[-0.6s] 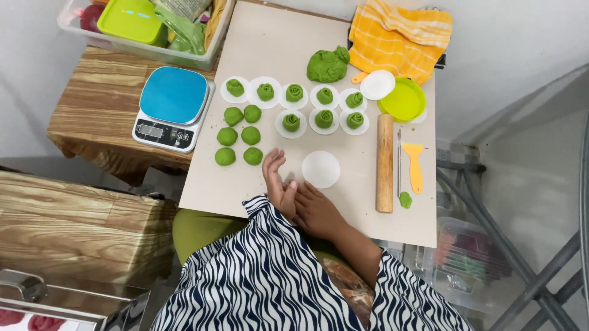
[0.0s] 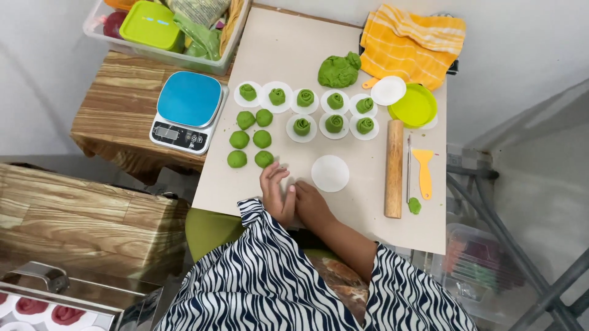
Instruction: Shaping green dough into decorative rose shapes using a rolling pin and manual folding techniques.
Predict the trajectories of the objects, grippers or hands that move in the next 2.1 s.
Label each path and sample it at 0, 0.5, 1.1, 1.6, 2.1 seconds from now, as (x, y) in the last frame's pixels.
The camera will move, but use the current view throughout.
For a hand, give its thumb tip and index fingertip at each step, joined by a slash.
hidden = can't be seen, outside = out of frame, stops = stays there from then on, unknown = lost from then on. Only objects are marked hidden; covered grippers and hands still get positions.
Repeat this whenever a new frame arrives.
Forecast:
left hand: (291, 186)/(287, 174) (297, 188)/(295, 175) (316, 201)/(316, 186) (324, 201)/(322, 177) (325, 193)/(324, 171)
right hand: (292, 196)/(290, 196) (318, 181)/(315, 188) (412, 207)/(415, 195) (400, 210)/(408, 192) (330, 201)/(334, 179)

